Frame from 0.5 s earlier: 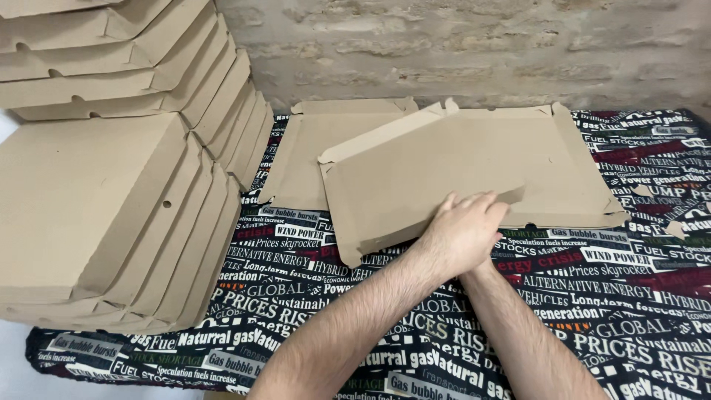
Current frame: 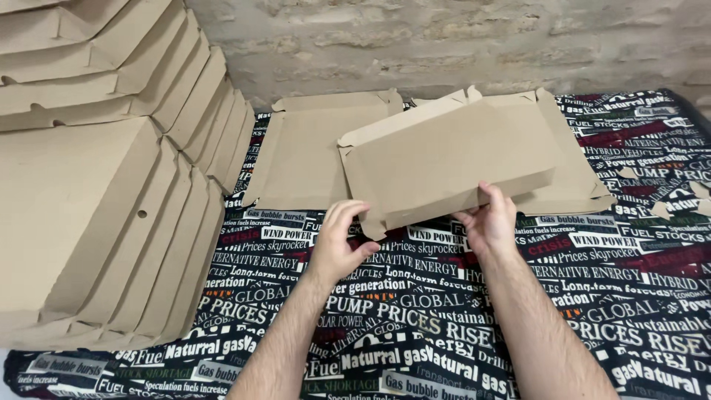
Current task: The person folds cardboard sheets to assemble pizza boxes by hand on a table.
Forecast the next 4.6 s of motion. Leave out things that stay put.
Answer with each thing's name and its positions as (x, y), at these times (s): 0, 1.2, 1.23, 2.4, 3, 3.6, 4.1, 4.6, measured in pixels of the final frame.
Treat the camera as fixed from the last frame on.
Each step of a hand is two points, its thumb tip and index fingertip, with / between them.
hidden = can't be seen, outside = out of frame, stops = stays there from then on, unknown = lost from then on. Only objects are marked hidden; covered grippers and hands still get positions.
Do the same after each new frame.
partly folded cardboard pizza box: (447, 161) (435, 161) (435, 161) (405, 171) (396, 173) (397, 171) (396, 170) (402, 171)
left hand: (378, 247)/(369, 209) (378, 232)/(376, 227) (378, 232)/(376, 227) (340, 213)/(326, 204) (356, 222)/(329, 206) (385, 246)/(367, 234) (384, 242)/(369, 231) (265, 205)/(282, 211)
right hand: (483, 183)/(486, 183) (465, 189)/(467, 187) (465, 188)/(468, 186) (515, 188)/(461, 167) (434, 198)/(442, 200) (441, 196)/(448, 200) (427, 199)/(437, 198) (476, 186)/(474, 194)

